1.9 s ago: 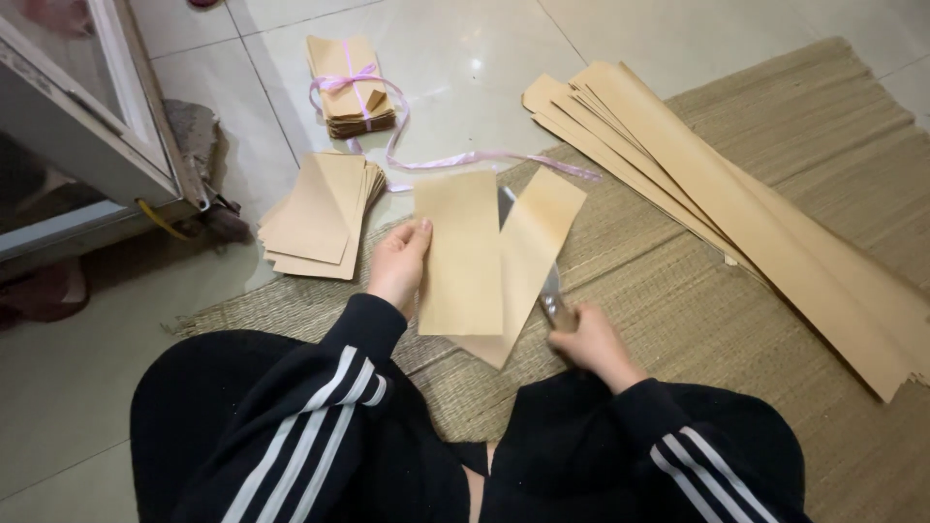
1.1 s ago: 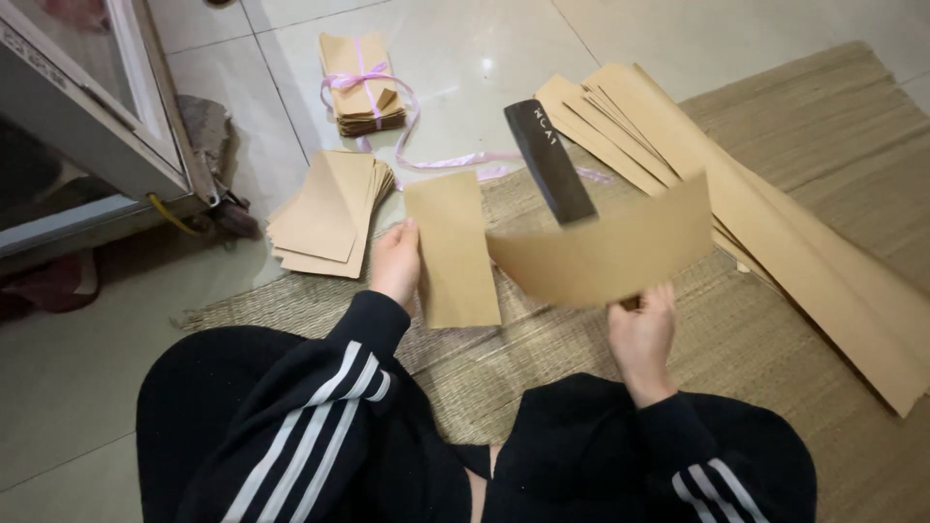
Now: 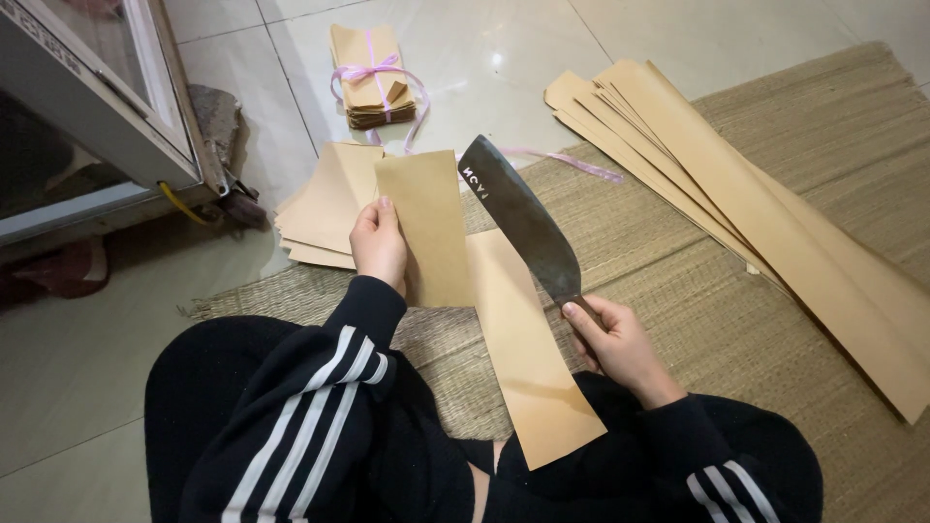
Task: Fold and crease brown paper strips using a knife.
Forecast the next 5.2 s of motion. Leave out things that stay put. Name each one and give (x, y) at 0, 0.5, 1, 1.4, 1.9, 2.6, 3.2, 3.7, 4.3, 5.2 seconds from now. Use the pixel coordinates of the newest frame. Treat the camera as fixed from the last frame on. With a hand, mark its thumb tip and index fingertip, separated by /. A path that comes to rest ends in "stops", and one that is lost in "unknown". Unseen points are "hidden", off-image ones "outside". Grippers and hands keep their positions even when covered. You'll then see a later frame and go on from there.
cleaver knife with wooden handle: (541, 250) (533, 259) (531, 274) (538, 258) (562, 235) (587, 258) (599, 252) stops
folded brown paper piece: (429, 230) (432, 231) (471, 255) (481, 243) (499, 264) (351, 199) stops
short brown paper strip: (523, 352) (523, 352) (523, 352) (523, 352) (523, 352) (523, 352) (531, 325) (543, 279) (553, 245) (559, 295)
left hand: (384, 200)/(398, 201) (389, 197)/(402, 200) (444, 213)/(449, 216) (450, 222)/(453, 231) (465, 246)/(461, 254) (318, 185)/(321, 192) (498, 317)/(469, 304) (513, 273)/(513, 258) (510, 276)/(497, 271) (504, 313)/(508, 293)
right hand: (570, 307)/(568, 330) (565, 313)/(569, 340) (550, 336)/(551, 300) (565, 315)/(574, 274) (579, 291)/(594, 271) (597, 317)/(618, 297) (549, 319)/(548, 297) (553, 307)/(562, 285) (591, 288)/(576, 275) (608, 268)/(611, 261)

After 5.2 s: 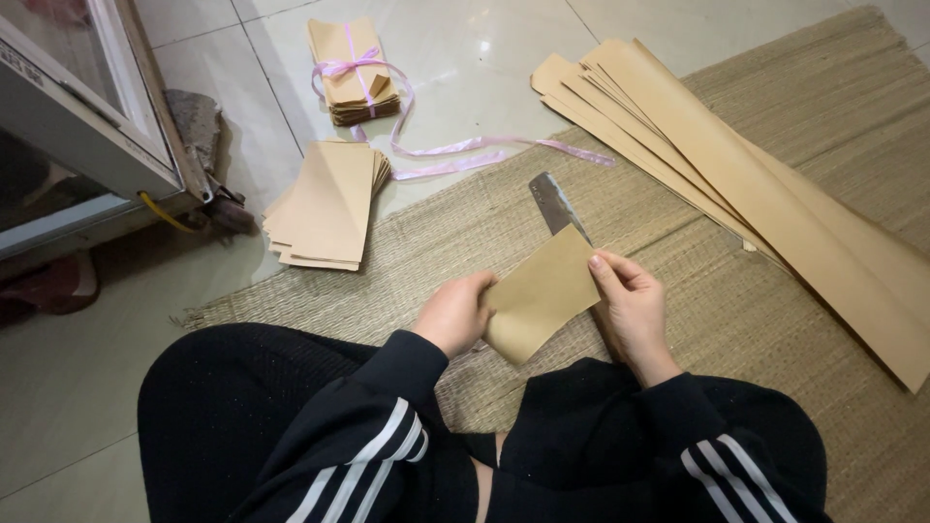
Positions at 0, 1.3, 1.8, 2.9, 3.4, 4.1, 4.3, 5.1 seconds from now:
cleaver knife with wooden handle: (575, 235) (575, 235) (575, 235) (575, 235) (571, 249) (541, 237) (538, 240) (532, 264)
short brown paper strip: (543, 293) (518, 264) (511, 300) (536, 305) (481, 256) (444, 239) (445, 239) (470, 266)
left hand: (494, 310)/(498, 290) (427, 216)/(438, 249) (456, 225)/(450, 243) (535, 300)/(516, 308) (459, 238)/(462, 249) (414, 233)/(422, 232) (415, 233)/(423, 232) (446, 248)/(445, 256)
right hand: (598, 259)/(601, 251) (587, 264)/(582, 260) (595, 260)/(593, 251) (617, 256)/(608, 265) (583, 311)/(610, 286) (571, 290)/(584, 259) (569, 293)/(580, 263) (570, 302)/(576, 272)

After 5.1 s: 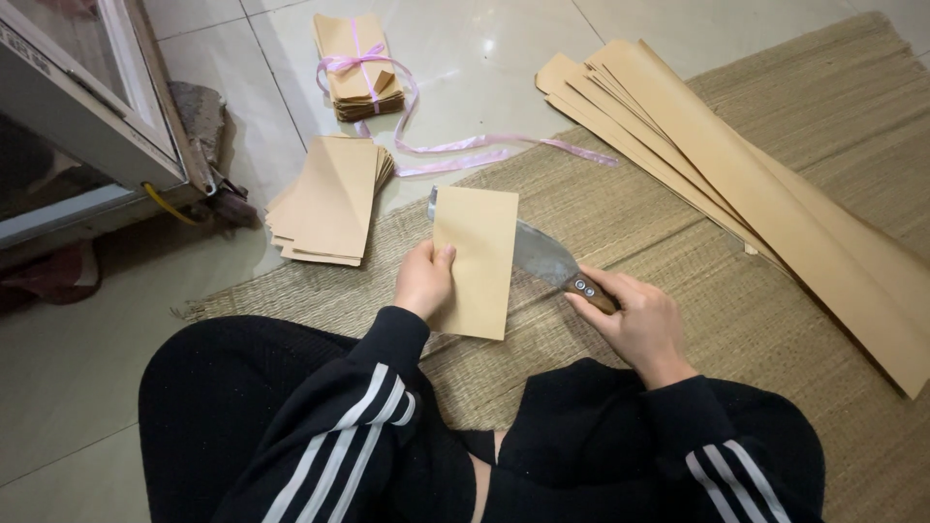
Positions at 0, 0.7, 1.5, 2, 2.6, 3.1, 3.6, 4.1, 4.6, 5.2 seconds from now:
cleaver knife with wooden handle: (538, 259) (577, 245) (602, 206) stops
short brown paper strip: (474, 261) (463, 261) (337, 190) stops
long brown paper strip: (773, 209) (773, 209) (773, 209) (770, 208) (645, 196) (551, 261) (571, 280) (567, 289) (521, 318) (526, 287)
left hand: (450, 244)/(448, 251) (437, 246)/(429, 249) (409, 246)/(422, 236) (457, 299)/(462, 295) (454, 246)/(468, 250) (471, 253)/(474, 221) (501, 316)/(503, 298) (492, 344)/(472, 332) (463, 272)/(433, 257) (514, 227)/(519, 234)
right hand: (574, 299)/(580, 269) (589, 287)/(609, 277) (706, 253)/(702, 270) (814, 308)/(806, 311) (652, 264)/(648, 259) (596, 301)/(555, 314) (687, 253)/(599, 257) (638, 269)/(624, 255) (560, 318)/(548, 308) (536, 320)/(537, 314)

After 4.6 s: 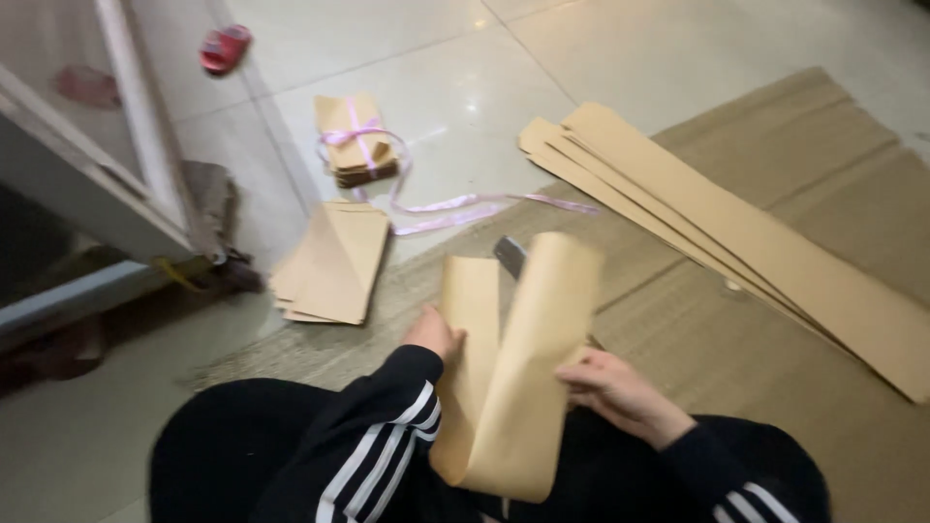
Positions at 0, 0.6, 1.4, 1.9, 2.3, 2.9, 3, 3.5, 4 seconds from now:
long brown paper strip: (523, 378) (525, 354) (569, 385) (565, 385) (568, 387) (570, 402) (571, 401) (590, 387) (589, 321)
left hand: (463, 332)/(434, 318) (510, 294)/(515, 297) (583, 364)/(570, 359) (573, 345)/(572, 350) (568, 342)/(573, 354) (571, 352)/(574, 358) (569, 351)/(574, 359) (565, 379)/(556, 380) (481, 336)/(461, 332)
right hand: (559, 375)/(547, 365) (537, 379)/(537, 372) (613, 304)/(617, 309) (610, 311)/(616, 321) (606, 315)/(624, 295) (605, 319)/(614, 312) (607, 318)/(613, 313) (644, 300)/(646, 301) (738, 285)/(735, 286)

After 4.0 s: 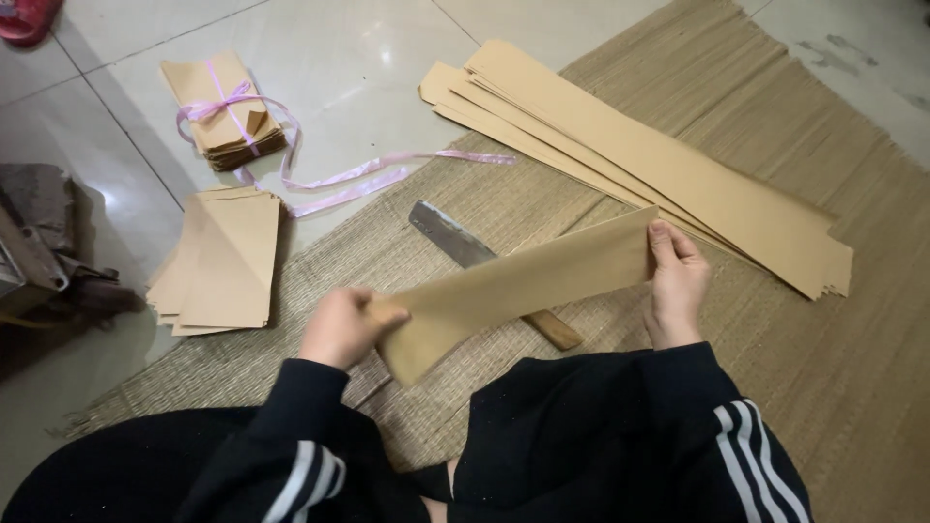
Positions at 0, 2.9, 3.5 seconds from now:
long brown paper strip: (516, 288) (464, 272) (486, 280)
left hand: (409, 320)/(388, 318) (288, 227)/(293, 238) (332, 240)/(343, 242)
right hand: (659, 223)/(657, 224) (703, 242)/(699, 231) (660, 243)/(663, 235)

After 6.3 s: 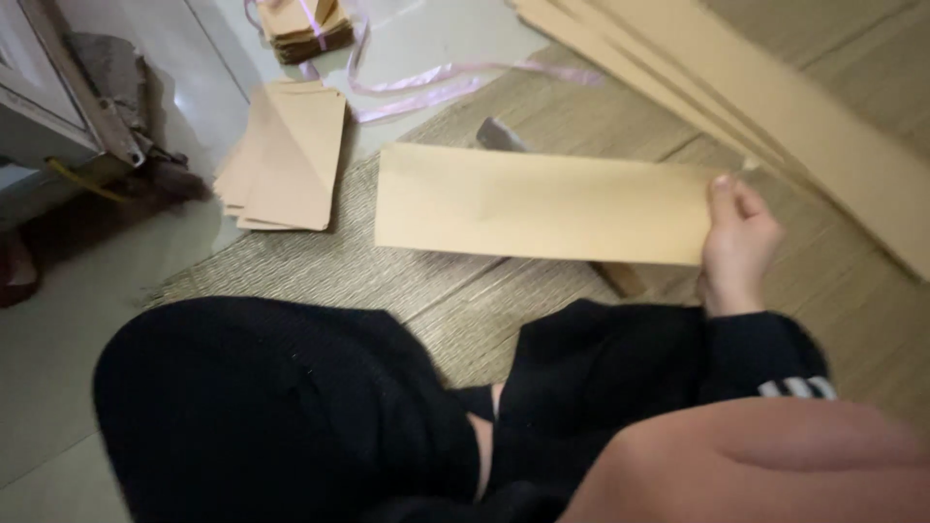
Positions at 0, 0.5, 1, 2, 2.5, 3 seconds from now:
cleaver knife with wooden handle: (509, 145) (509, 145) (552, 199) (562, 162) (551, 169) (561, 219)
long brown paper strip: (545, 203) (529, 202) (445, 191) (445, 216) (441, 218) (457, 233)
right hand: (717, 183)/(709, 184) (704, 181)/(699, 183) (573, 255)/(595, 225) (596, 235)/(617, 209) (590, 241)/(612, 212) (598, 272)/(613, 240)

